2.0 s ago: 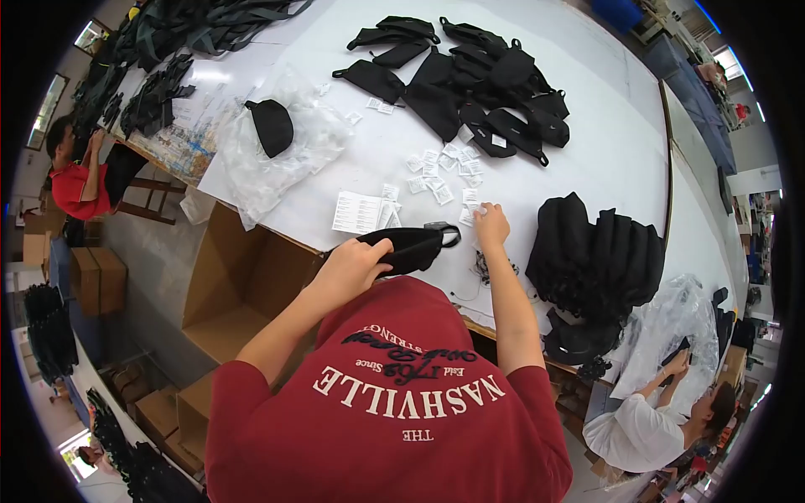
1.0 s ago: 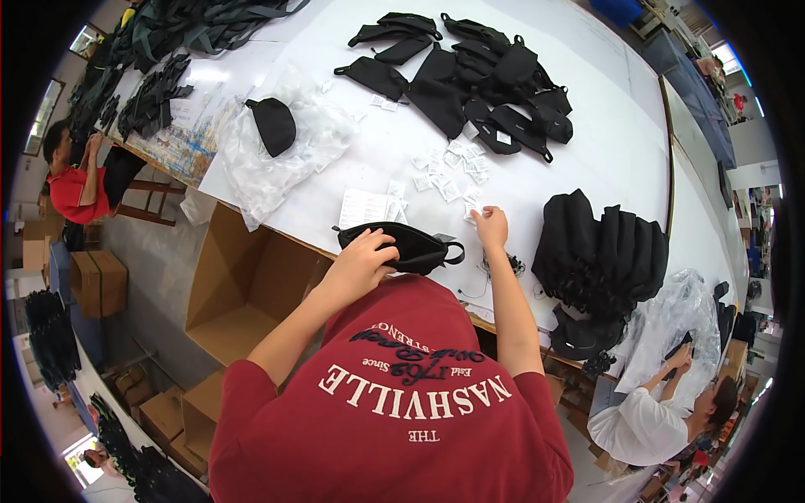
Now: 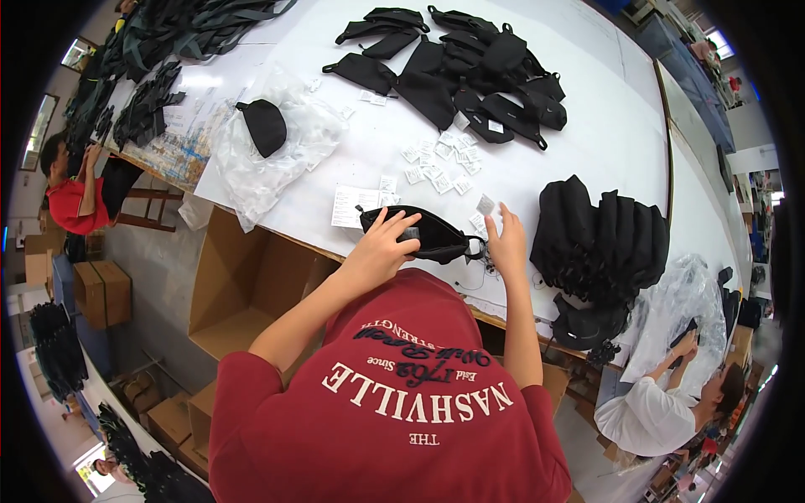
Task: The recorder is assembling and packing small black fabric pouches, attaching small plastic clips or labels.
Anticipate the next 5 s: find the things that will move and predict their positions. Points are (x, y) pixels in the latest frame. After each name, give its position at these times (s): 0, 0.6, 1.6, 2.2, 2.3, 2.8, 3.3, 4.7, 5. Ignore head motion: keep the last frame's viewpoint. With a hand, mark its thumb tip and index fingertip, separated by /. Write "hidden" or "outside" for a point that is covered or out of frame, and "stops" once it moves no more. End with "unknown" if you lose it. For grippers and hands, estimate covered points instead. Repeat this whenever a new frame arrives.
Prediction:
black zip pouch with loop: (423, 234) (419, 221) (362, 226) (372, 215) (380, 215) (377, 218) (382, 226) (421, 242) (424, 246)
black and white hang tag: (409, 234) hidden (424, 240) (476, 201) (451, 205) (463, 227) (440, 227) hidden hidden
left hand: (410, 259)/(411, 250) (394, 229)/(364, 193) (347, 203)/(364, 206) (372, 202)/(359, 195) (381, 205)/(364, 196) (383, 206)/(361, 199) (393, 217)/(364, 207) (412, 237)/(421, 222) (418, 234)/(427, 224)
right hand: (490, 217)/(500, 204) (455, 246)/(457, 227) (420, 251)/(416, 242) (487, 205)/(480, 204) (469, 208)/(463, 206) (477, 232)/(479, 223) (452, 229)/(462, 215) (442, 238)/(438, 203) (453, 214)/(462, 180)

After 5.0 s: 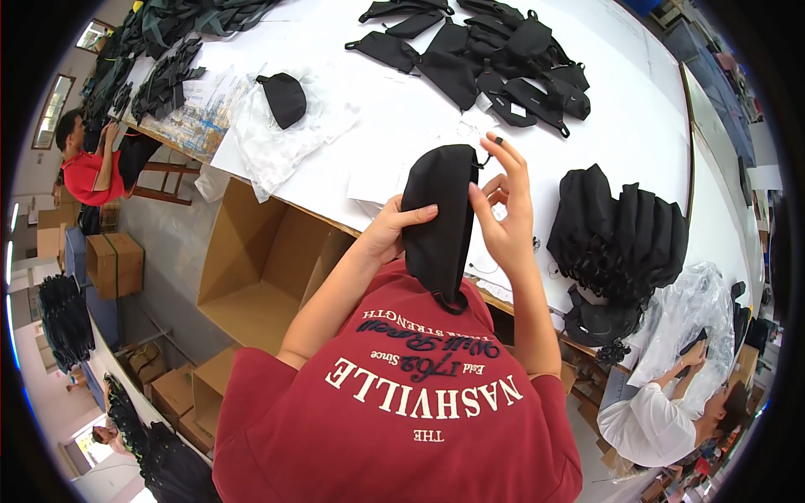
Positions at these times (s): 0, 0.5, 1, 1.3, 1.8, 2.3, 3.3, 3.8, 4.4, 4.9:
black zip pouch with loop: (439, 219) (417, 184) (397, 169) (400, 160) (453, 227) (604, 180) (597, 199) stops
black and white hang tag: (371, 184) hidden hidden hidden hidden (368, 181) (366, 182) (390, 182) (460, 205) (458, 223)
black tag string fastener: hidden hidden hidden hidden hidden hidden hidden (511, 242) (505, 219) (491, 213)
left hand: (434, 207)/(444, 199) (410, 161)/(428, 166) (385, 145)/(406, 153) (386, 141)/(403, 143) (417, 207)/(429, 182) (375, 179)/(357, 159) (358, 184)/(352, 176) (384, 185)/(379, 170) (474, 214)/(471, 197) (469, 224)/(475, 212)
right hand: (472, 188)/(483, 152) (449, 215)/(448, 210) (429, 251)/(430, 246) (433, 230)/(431, 195) (487, 242)/(486, 209) (592, 202)/(605, 183) (488, 249)/(495, 245) (514, 242)/(517, 245) (504, 223)/(508, 222) (491, 222)/(497, 219)

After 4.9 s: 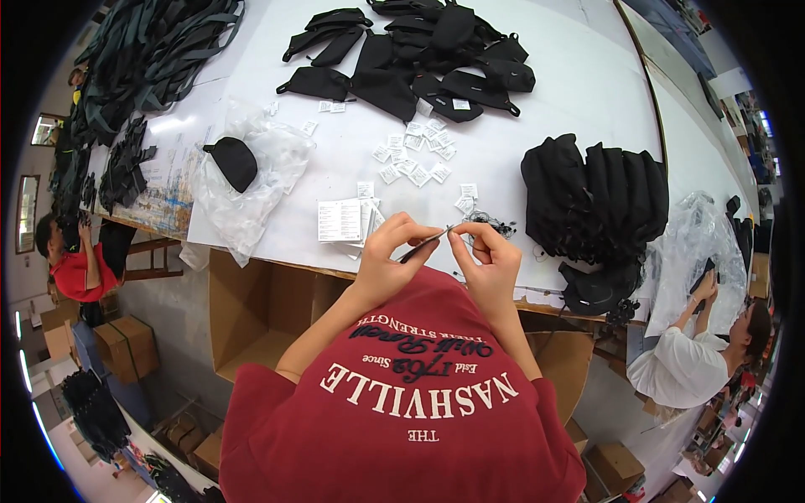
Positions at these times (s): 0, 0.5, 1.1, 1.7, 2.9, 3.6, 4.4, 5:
black and white hang tag: (423, 245) (420, 266) (445, 187) (472, 189) (497, 274) (414, 266) (407, 250) (437, 236)
black tag string fastener: (450, 229) (437, 238) (456, 189) hidden (509, 273) hidden hidden (446, 257)
black zip pouch with loop: hidden hidden hidden hidden (412, 236) (418, 269) (413, 259) hidden
bunch of black pouches: (426, 44) (426, 44) (422, 36) (422, 46) (431, 191) stops
left hand: (432, 245)/(434, 233) (432, 236)/(432, 241) (422, 58)/(402, 77) (395, 41)/(386, 46) (454, 268)/(465, 255) (403, 289)/(399, 285) (394, 250)/(395, 248) (434, 258)/(435, 257)
right hand: (453, 237)/(458, 233) (440, 245)/(445, 240) (454, 195)/(453, 200) (481, 196)/(480, 200) (504, 278)/(506, 280) (424, 293)/(423, 285) (424, 257)/(427, 253) (456, 256)/(457, 240)

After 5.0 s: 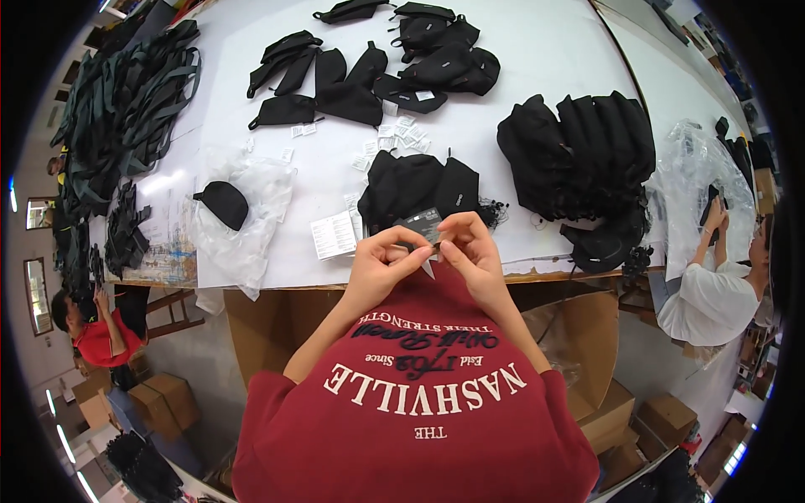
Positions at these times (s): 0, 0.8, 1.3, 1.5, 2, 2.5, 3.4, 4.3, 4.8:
black and white hang tag: (421, 228) (413, 225) (415, 234) (425, 226) (433, 217) (453, 195) hidden hidden hidden
black tag string fastener: (435, 246) (433, 245) (429, 256) (431, 248) (461, 240) (490, 214) hidden hidden hidden
black zip pouch with loop: hidden hidden hidden hidden (418, 261) (400, 258) (453, 270) (430, 273) (414, 272)
left hand: (423, 250)/(425, 249) (420, 251)/(423, 249) (420, 258)/(420, 257) (416, 248)/(415, 246) (418, 259)/(432, 246) (391, 257)/(391, 246) (428, 272)/(427, 259) (416, 290)/(419, 273) (407, 289)/(407, 282)
right hand: (443, 243)/(441, 227) (441, 245)/(444, 229) (435, 254)/(439, 240) (435, 248)/(439, 236) (467, 233)/(471, 204) (499, 210)/(504, 171) (439, 258)/(438, 250) (428, 276)/(431, 267) (427, 283)/(427, 275)

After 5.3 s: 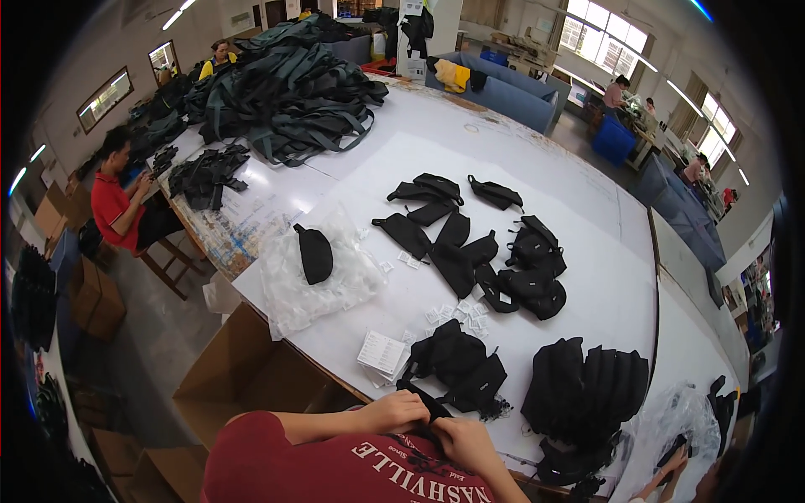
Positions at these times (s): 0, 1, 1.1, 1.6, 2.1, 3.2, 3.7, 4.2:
black and white hang tag: hidden hidden hidden (462, 436) (497, 435) (460, 384) hidden hidden
black zip pouch with loop: (426, 412) (412, 410) (410, 410) (426, 403) (404, 393) (447, 397) (426, 386) (418, 382)
left hand: (417, 426)/(423, 422) (402, 427)/(412, 424) (402, 428)/(413, 425) (402, 408)/(405, 400) (391, 384)/(386, 379) (437, 398)/(441, 389) (440, 327)/(436, 325) (429, 323)/(424, 315)
right hand: (435, 432)/(436, 430) (424, 434)/(422, 432) (421, 436)/(419, 433) (449, 438)/(448, 422) (484, 438)/(493, 420) (460, 391)/(470, 381) (434, 402)/(446, 391) (420, 402)/(420, 389)

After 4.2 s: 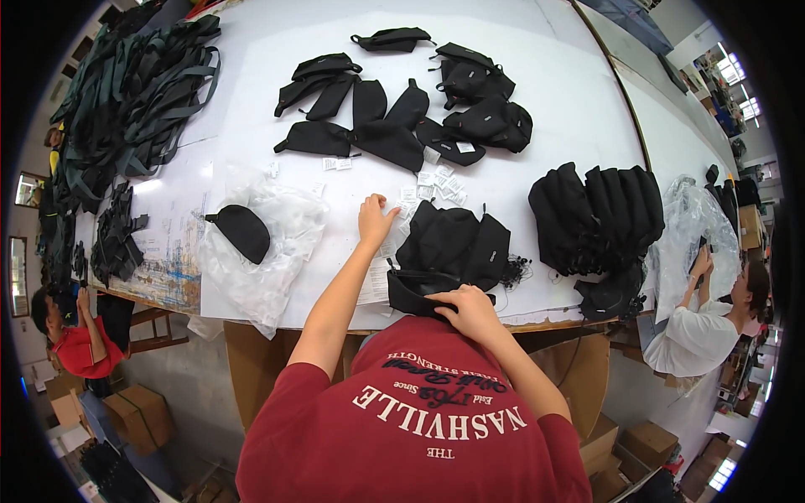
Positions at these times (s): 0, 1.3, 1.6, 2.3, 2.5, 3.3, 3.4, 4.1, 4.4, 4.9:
black zip pouch with loop: (424, 293) (411, 261) (415, 264) (417, 265) (411, 257) (492, 292) (484, 289) (497, 300) (474, 277) (478, 275)
left hand: (397, 212)/(387, 206) (391, 267)/(418, 246) (385, 270)/(417, 245) (393, 272)/(424, 247) (391, 264)/(415, 239) (488, 288)/(490, 274) (480, 283)/(485, 270) (490, 287)/(493, 277) (467, 265)/(476, 259) (476, 271)/(480, 258)
right hand: (438, 312)/(430, 298) (483, 293)/(475, 276) (501, 299)/(494, 291) (493, 300)/(502, 296) (504, 301)/(512, 297) (538, 275)/(539, 273) (521, 298)/(522, 294) (529, 301)/(529, 299) (497, 343)/(493, 342) (502, 326)/(501, 322)

